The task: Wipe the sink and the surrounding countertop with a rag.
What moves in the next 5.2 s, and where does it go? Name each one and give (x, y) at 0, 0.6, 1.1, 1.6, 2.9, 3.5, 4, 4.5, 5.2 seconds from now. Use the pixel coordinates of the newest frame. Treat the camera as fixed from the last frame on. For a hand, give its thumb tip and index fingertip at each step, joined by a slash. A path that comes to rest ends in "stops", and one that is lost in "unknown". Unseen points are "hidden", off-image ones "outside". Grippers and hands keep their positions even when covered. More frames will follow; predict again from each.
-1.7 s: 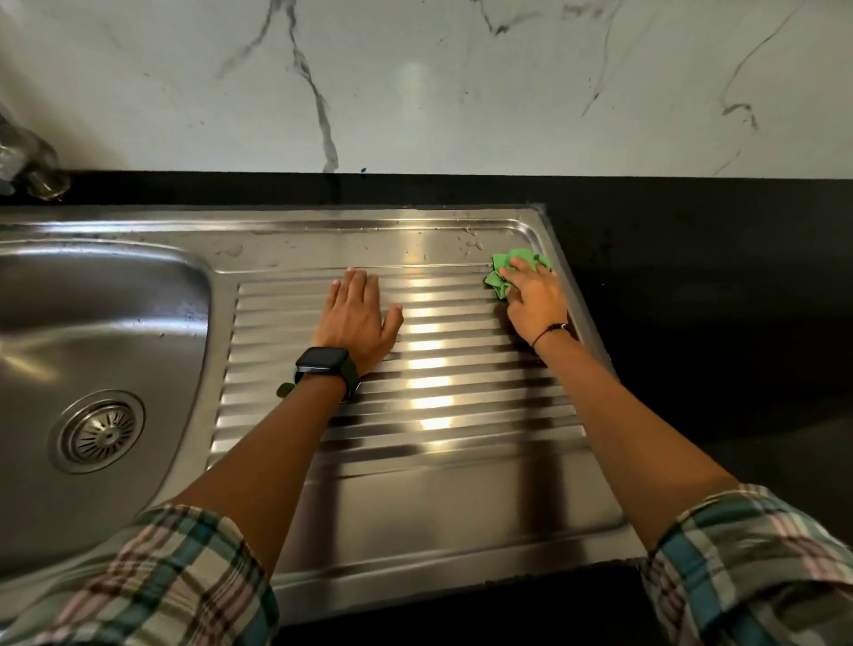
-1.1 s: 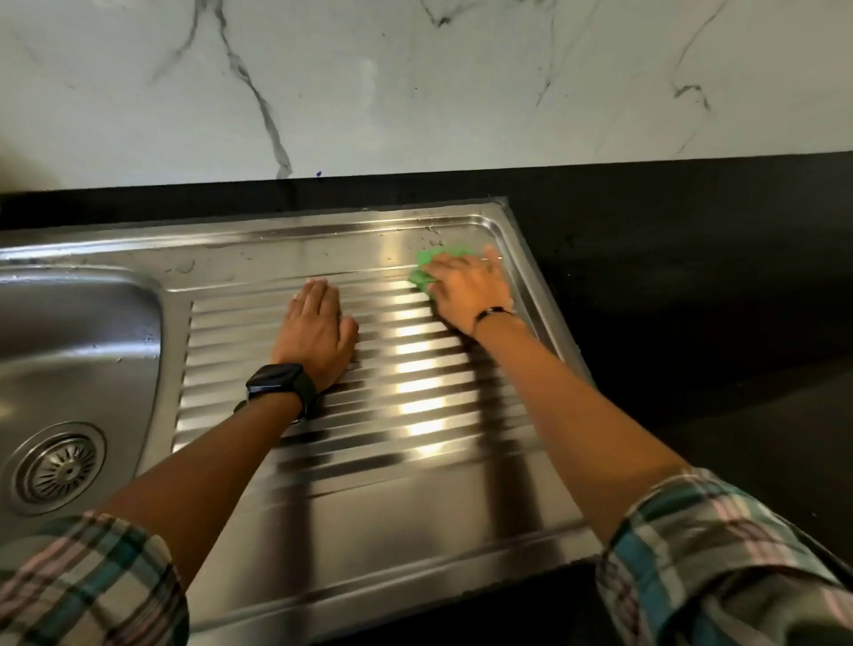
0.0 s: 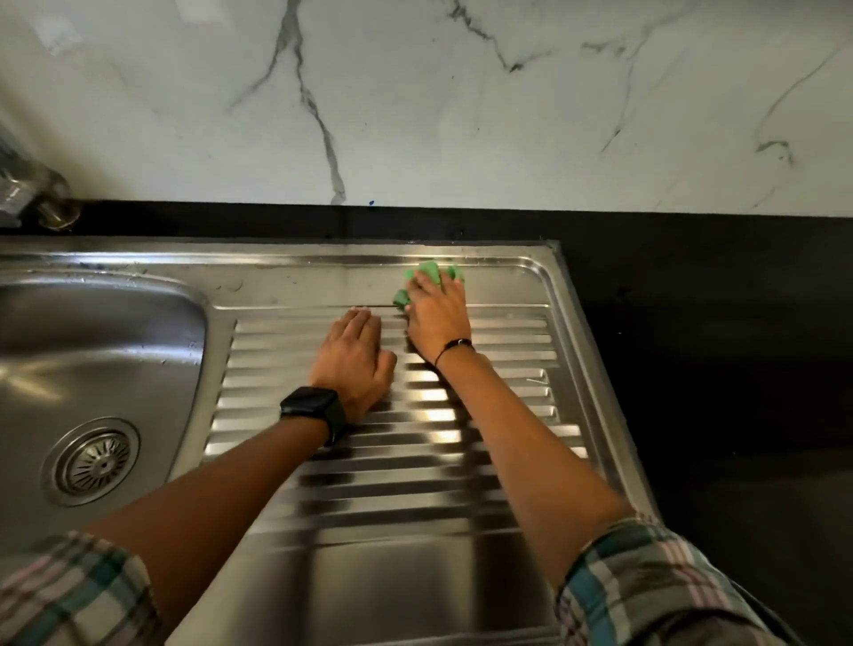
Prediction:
green cleaning rag: (425, 282) (450, 265) (507, 261) (352, 237) (462, 234) (475, 268) (242, 277) (263, 280) (413, 201)
left hand: (388, 344)/(378, 321) (382, 300)/(368, 254) (383, 301)/(365, 247) (374, 292)/(351, 241) (369, 294)/(341, 243) (249, 326)/(206, 264) (260, 330)/(184, 271) (252, 324)/(178, 271) (252, 327)/(149, 269)
right hand: (411, 305)/(407, 278) (447, 284)/(451, 240) (514, 286)/(520, 239) (357, 260)/(343, 232) (468, 253)/(470, 220) (474, 295)/(483, 270) (245, 294)/(240, 266) (257, 298)/(261, 262) (414, 202)/(431, 182)

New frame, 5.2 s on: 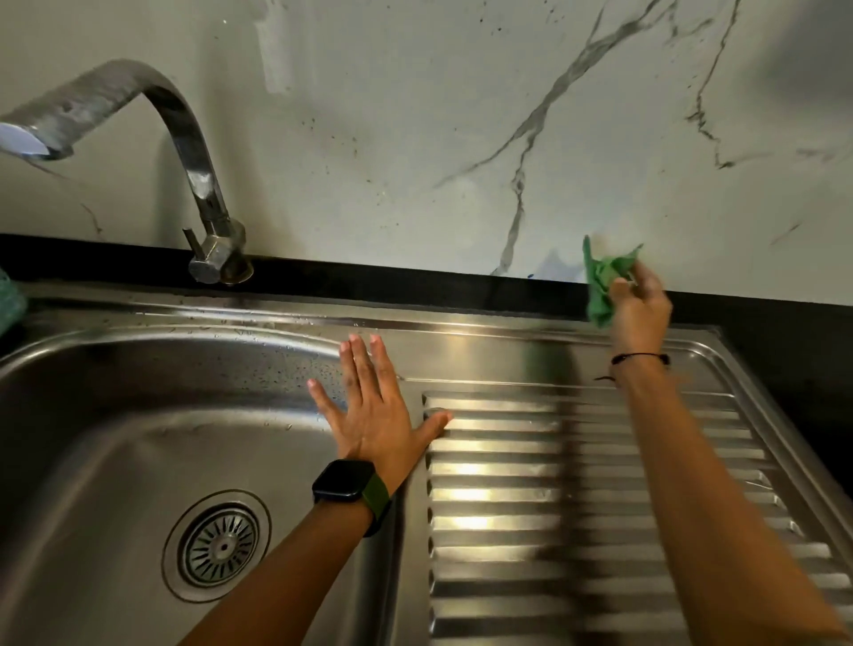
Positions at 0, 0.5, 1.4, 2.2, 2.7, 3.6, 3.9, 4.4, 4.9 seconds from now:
green cleaning rag: (606, 278) (433, 289) (426, 280) (344, 329) (193, 320) (66, 303) (50, 299) (58, 298) (101, 302)
left hand: (451, 402)/(364, 335) (444, 397)/(382, 341) (332, 336)/(295, 283) (143, 375)/(130, 335) (85, 388)/(54, 332) (46, 377)/(44, 329) (49, 383)/(49, 341) (47, 377)/(37, 336) (76, 380)/(53, 338)
right hand: (615, 281)/(626, 261) (427, 315)/(432, 271) (424, 297)/(427, 270) (338, 352)/(341, 323) (243, 334)/(194, 312) (104, 329)/(53, 301) (69, 329)/(21, 300) (88, 326)/(48, 301) (127, 328)/(89, 302)

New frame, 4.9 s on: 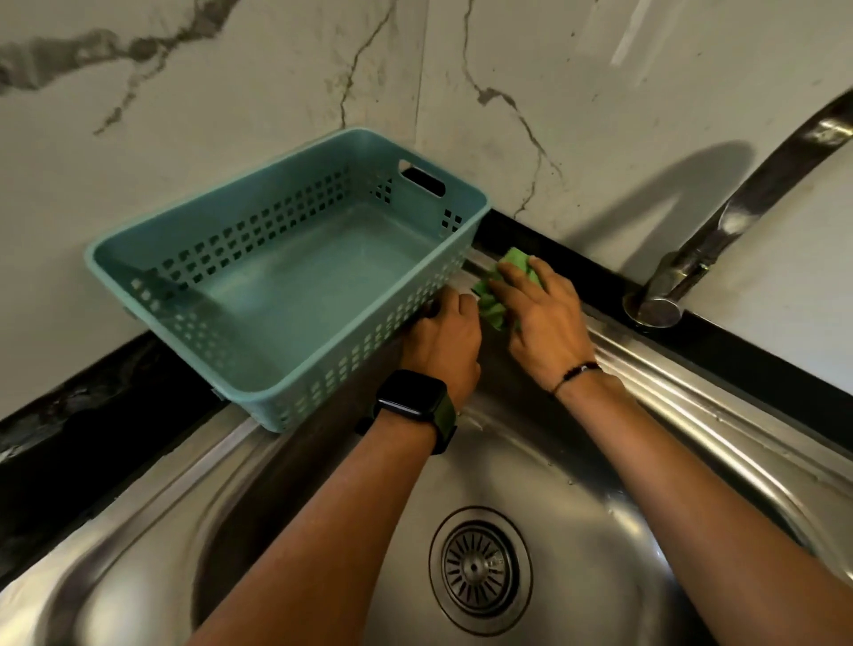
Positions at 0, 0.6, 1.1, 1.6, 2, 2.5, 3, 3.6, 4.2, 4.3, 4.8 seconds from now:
green cleaning rag: (504, 284) (510, 241) (504, 253) (687, 405) (558, 324) (635, 380) outside outside outside outside outside
left hand: (458, 349)/(459, 301) (473, 312)/(471, 289) (483, 320)/(477, 305) (469, 320)/(470, 286) (477, 325)/(480, 294) (567, 358)/(556, 337) (745, 488)/(749, 443) outside outside outside outside
right hand: (512, 319)/(492, 278) (548, 259)/(527, 230) (520, 282)/(505, 238) (731, 489)/(693, 414) (550, 347)/(539, 307) (650, 435)/(624, 382) (837, 550)/(852, 510) outside outside outside outside

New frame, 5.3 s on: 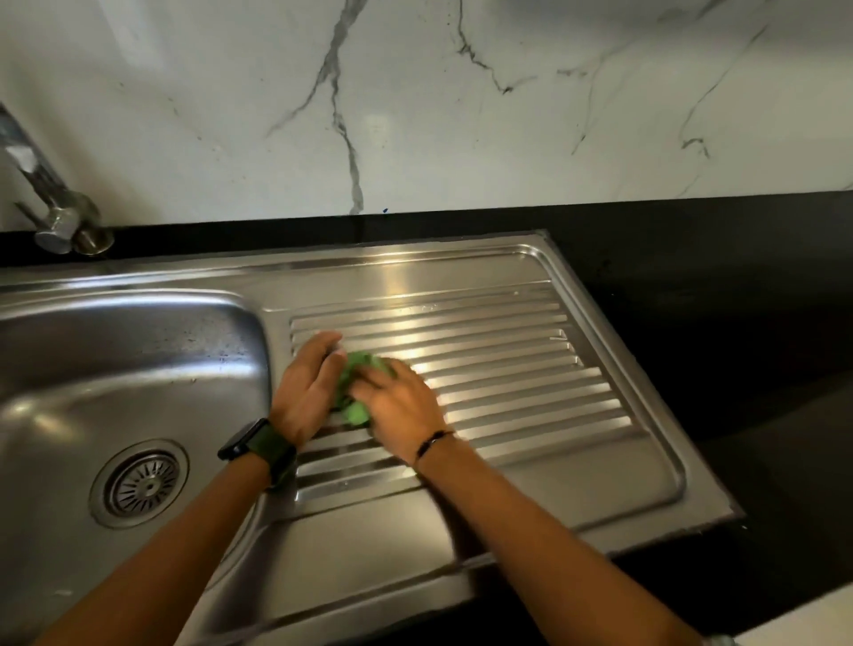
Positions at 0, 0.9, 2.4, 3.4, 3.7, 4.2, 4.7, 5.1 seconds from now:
green cleaning rag: (360, 384) (375, 424) (553, 299) (537, 385) (340, 433) (571, 419) (471, 398) (571, 354)
left hand: (345, 348)/(345, 332) (347, 450)/(339, 412) (340, 377)/(319, 349) (267, 432)/(308, 420) (236, 442)/(285, 426) (260, 469)/(307, 465) (337, 451)/(374, 436) (355, 459)/(385, 438)
right hand: (369, 404)/(348, 382) (377, 398)/(377, 373) (513, 317)/(520, 299) (504, 419)/(487, 394) (303, 508)/(278, 468) (563, 465)/(550, 431) (485, 431)/(468, 411) (574, 373)/(549, 347)

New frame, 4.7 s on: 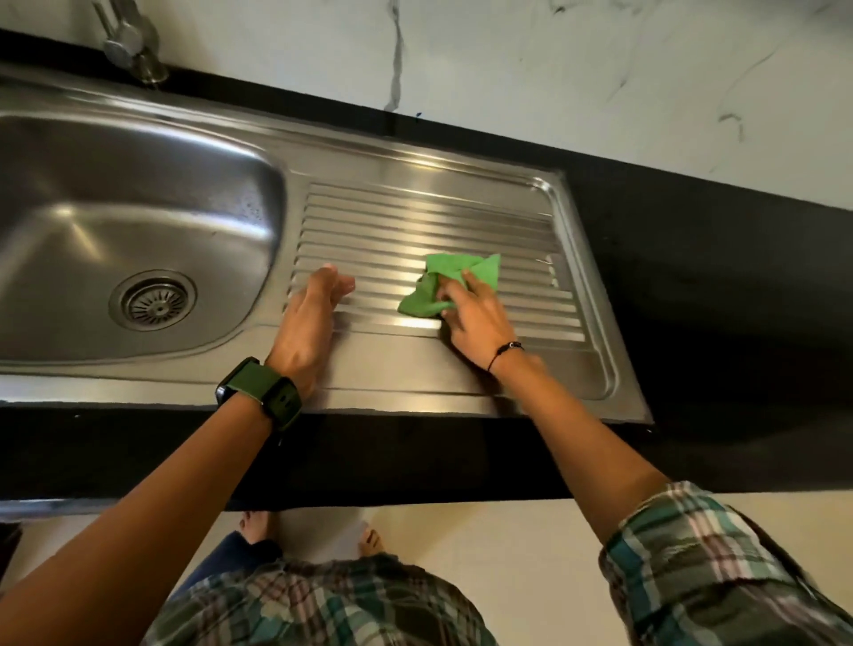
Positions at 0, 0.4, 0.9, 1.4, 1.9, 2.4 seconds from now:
green cleaning rag: (449, 282) (549, 275) (473, 341) (415, 374) (173, 367) outside
left hand: (325, 267)/(358, 273) (338, 273)/(367, 278) (340, 283)/(372, 303) (254, 291)/(278, 324) outside/(1, 374) outside
right hand: (454, 313)/(444, 295) (547, 291)/(531, 266) (462, 375)/(440, 347) (443, 416)/(406, 395) (197, 415)/(130, 384) outside

